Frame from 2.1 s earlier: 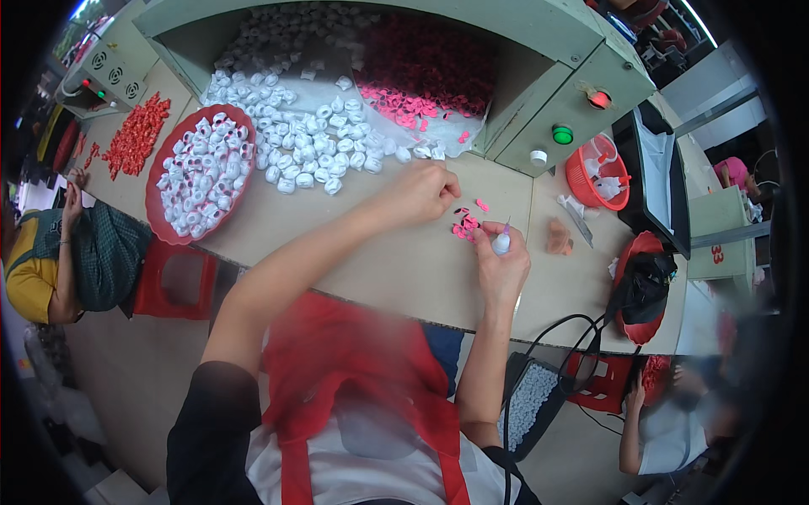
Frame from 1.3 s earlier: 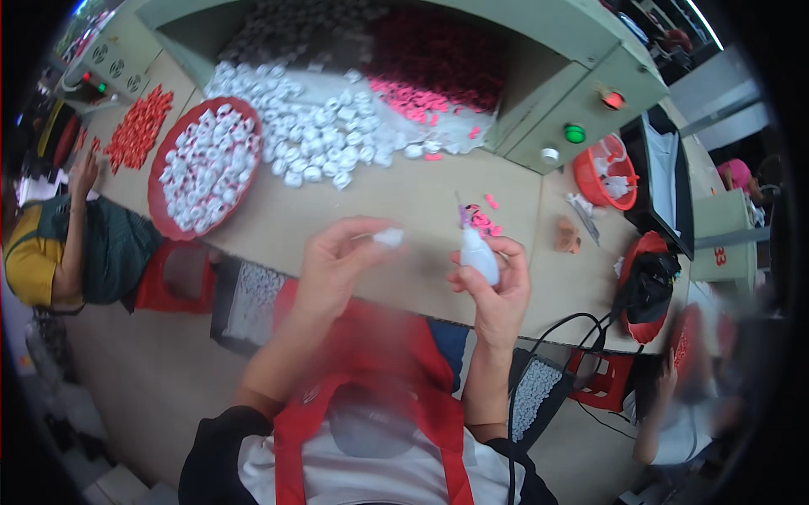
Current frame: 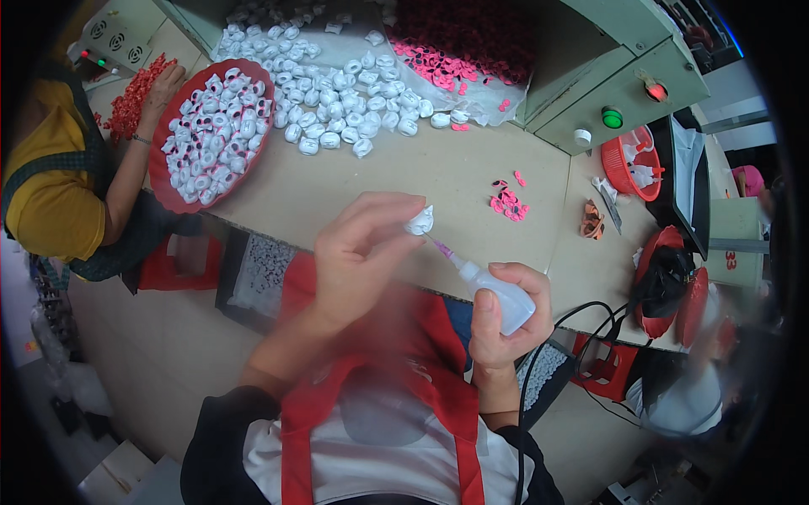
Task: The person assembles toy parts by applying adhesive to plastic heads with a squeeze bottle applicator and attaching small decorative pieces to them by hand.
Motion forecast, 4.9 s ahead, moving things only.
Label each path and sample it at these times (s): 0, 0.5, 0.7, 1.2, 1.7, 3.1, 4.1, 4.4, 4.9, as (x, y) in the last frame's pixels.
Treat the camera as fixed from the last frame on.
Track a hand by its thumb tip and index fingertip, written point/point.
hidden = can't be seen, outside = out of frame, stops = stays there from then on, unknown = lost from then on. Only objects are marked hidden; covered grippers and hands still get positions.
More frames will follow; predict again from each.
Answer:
glue squeeze bottle with purple nozzle: (502, 299) (512, 301) (512, 303) (527, 209) (507, 177) (482, 245) (490, 254) (472, 239) (479, 216)
white plastic toy head: (421, 221) (425, 224) (421, 221) (422, 216) (422, 218) (438, 226) (443, 244) (420, 232) hidden
left hand: (411, 240)/(418, 205) (415, 244)/(420, 204) (413, 240)/(418, 200) (413, 230)/(418, 197) (415, 236)/(417, 201) (428, 239)/(436, 213) (432, 260)/(434, 235) (410, 246)/(412, 224) (224, 136)/(220, 117)
right hand: (478, 293)/(495, 274) (490, 297)/(509, 270) (492, 299)/(508, 272) (519, 209)/(517, 198) (503, 187)/(508, 174) (447, 242)/(454, 226) (448, 256)/(456, 240) (427, 243)/(433, 228) (435, 211)/(445, 197)

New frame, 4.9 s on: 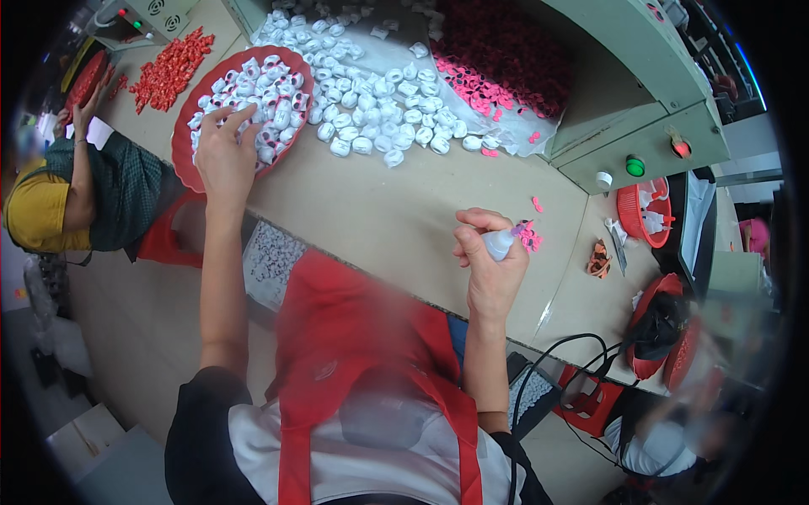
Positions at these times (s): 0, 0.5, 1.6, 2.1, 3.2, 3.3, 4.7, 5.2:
glue squeeze bottle with purple nozzle: (498, 244) (501, 255) (534, 315) (534, 315) (553, 202) (553, 201) (502, 278) (569, 261)
white plastic toy head: (393, 158) (417, 150) (468, 230) (463, 227) (459, 236) (458, 236) (440, 244) (442, 237)
left hand: (259, 122)/(258, 102) (400, 160)/(415, 143) (457, 247)/(468, 212) (452, 242)/(460, 204) (447, 250)/(458, 217) (446, 250)/(457, 217) (438, 253)/(449, 229) (431, 236)/(447, 222)
right hand: (458, 232)/(469, 221) (475, 252)/(501, 231) (506, 303)/(527, 286) (506, 303)/(527, 290) (546, 206)/(553, 202) (544, 207)/(551, 204) (472, 261)/(475, 251) (547, 259)/(582, 257)

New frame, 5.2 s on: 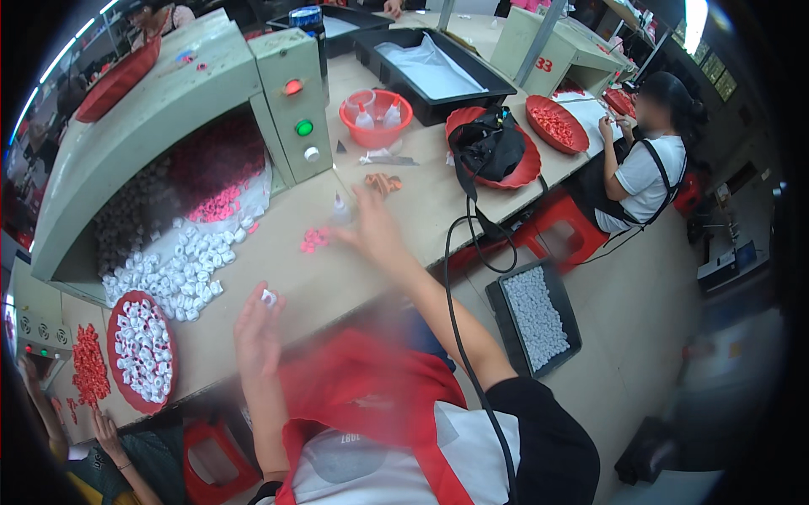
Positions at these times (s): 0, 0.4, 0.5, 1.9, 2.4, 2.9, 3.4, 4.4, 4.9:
white plastic toy head: (269, 298) (259, 316) (229, 317) (292, 251) (285, 233) (298, 237) (317, 218) (231, 334) (270, 311)
red scalloped bowl with black pouch: (492, 146) (492, 146) (492, 146) (445, 65) (440, 73) (457, 86) stops
left hand: (257, 304)/(264, 288) (251, 317)/(252, 302) (226, 318)/(224, 302) (290, 252)/(281, 241) (283, 232)/(274, 224) (293, 240)/(284, 224) (312, 226)/(305, 208) (226, 338)/(219, 326) (314, 282)/(302, 268)
right hand: (342, 230)/(359, 199) (546, 248)/(538, 251) (549, 202)/(538, 207) (483, 78)/(477, 78) (469, 102)/(460, 95) (511, 122)/(503, 111) (483, 198)/(485, 172) (404, 115)/(400, 128) (388, 190)/(376, 187)

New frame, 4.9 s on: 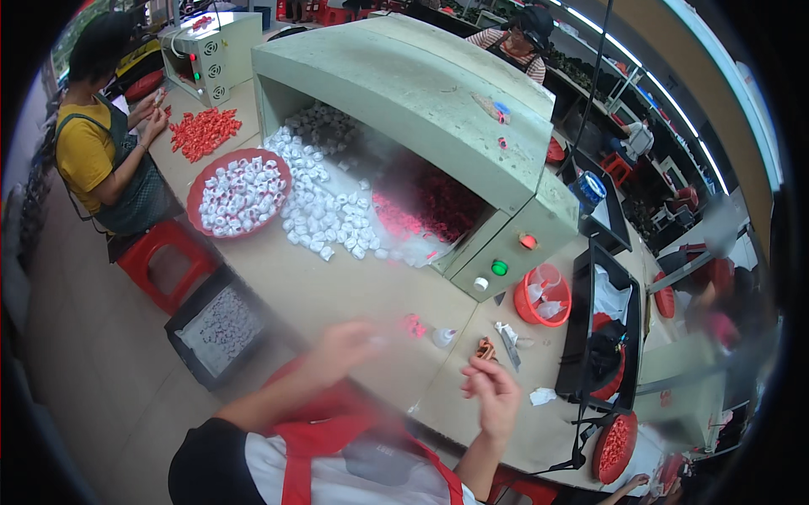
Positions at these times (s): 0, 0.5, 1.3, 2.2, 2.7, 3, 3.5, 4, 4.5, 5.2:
glue squeeze bottle with purple nozzle: (444, 337) (444, 337) (444, 337) (444, 337) (444, 337) (444, 337) (444, 337) (453, 352) (469, 358) (458, 372)
white plastic toy head: (333, 322) (378, 359) (401, 372) (470, 393) (503, 401) (480, 390) hidden hidden hidden hidden
white plastic toy head: hidden hidden hidden hidden hidden hidden hidden hidden (406, 339) (386, 332)
small pink decorative piece: hidden (380, 365) (402, 366) hidden hidden hidden hidden hidden hidden hidden
crumpled orange rag: (485, 350) (485, 350) (485, 350) (511, 385) (498, 363) stops
left hand: (376, 348)/(383, 331) (371, 362)/(374, 352) (368, 374)/(377, 362) (503, 393)/(513, 382) (491, 403)/(510, 389) (470, 394)/(475, 382) (259, 208)/(255, 196) (370, 250)/(374, 236) (400, 337)/(411, 329) (379, 341)/(387, 318)
right hand: (483, 370)/(481, 358) (394, 374)/(406, 359) (410, 377)/(416, 363) (511, 398)/(517, 388) (498, 408)/(515, 399) (472, 399)/(486, 388) (459, 362)/(486, 349) (449, 356)/(460, 350) (467, 367)/(474, 357) (456, 378)/(470, 363)

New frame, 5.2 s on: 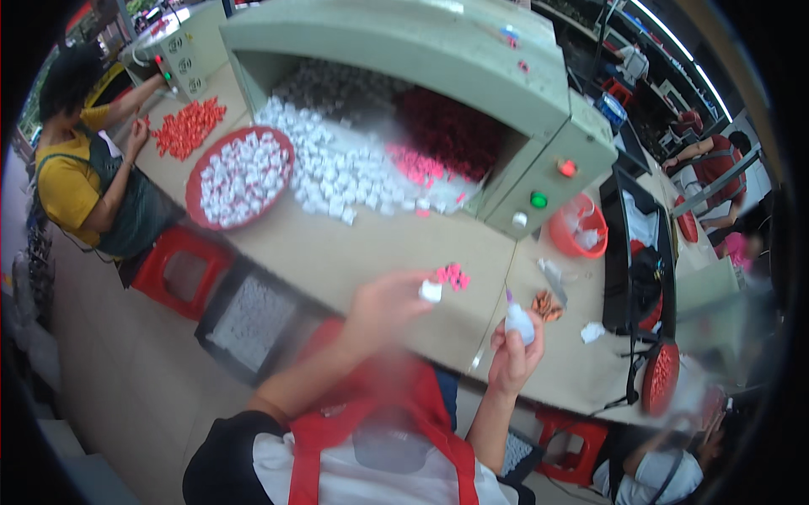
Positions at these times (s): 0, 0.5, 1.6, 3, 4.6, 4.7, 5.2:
glue squeeze bottle with purple nozzle: (518, 323) (473, 359) (481, 341) (478, 287) (485, 317) stops
white plastic toy head: (430, 292) (432, 296) (433, 291) (445, 283) (443, 305) stops
left hand: (424, 303)/(428, 276) (427, 311)/(429, 280) (428, 302)/(433, 278) (442, 294)/(443, 277) (432, 316)/(441, 295) stops
right hand: (513, 329)/(522, 309) (462, 365)/(486, 344) (470, 346)/(484, 330) (470, 288)/(476, 280) (453, 316)/(458, 311) stops

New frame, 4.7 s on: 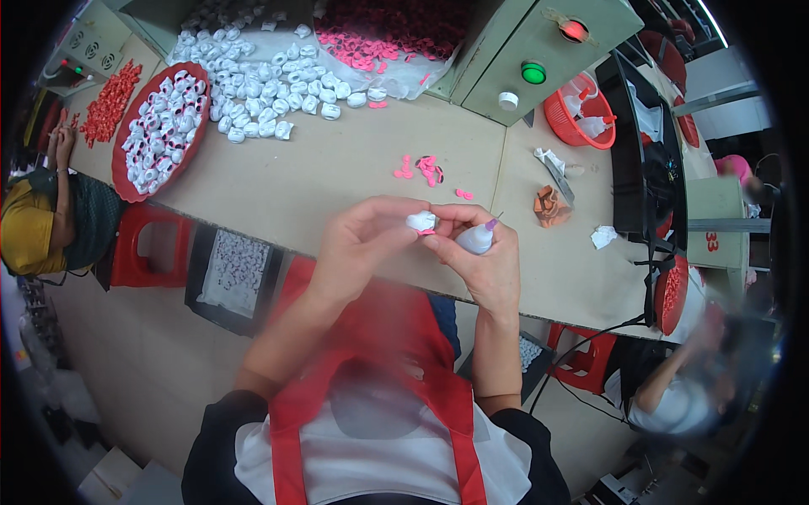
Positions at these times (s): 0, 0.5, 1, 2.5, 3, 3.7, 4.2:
glue squeeze bottle with purple nozzle: (477, 239) (479, 234) (474, 247) (470, 236) (446, 221) (434, 207) (462, 235)
white plastic toy head: (421, 221) (423, 217) (417, 215) (422, 229) (397, 214) hidden hidden
left hand: (411, 235)/(419, 208) (415, 233)/(420, 211) (412, 232)/(413, 209) (415, 236)/(411, 220) (389, 223)/(391, 206) (243, 146)/(239, 130) (331, 123)/(343, 103)
right hand: (432, 236)/(438, 217) (433, 236)/(438, 222) (435, 233)/(446, 230) (429, 241)/(435, 223) (404, 224)/(410, 209) (393, 205)/(400, 191) (433, 234)/(451, 209)

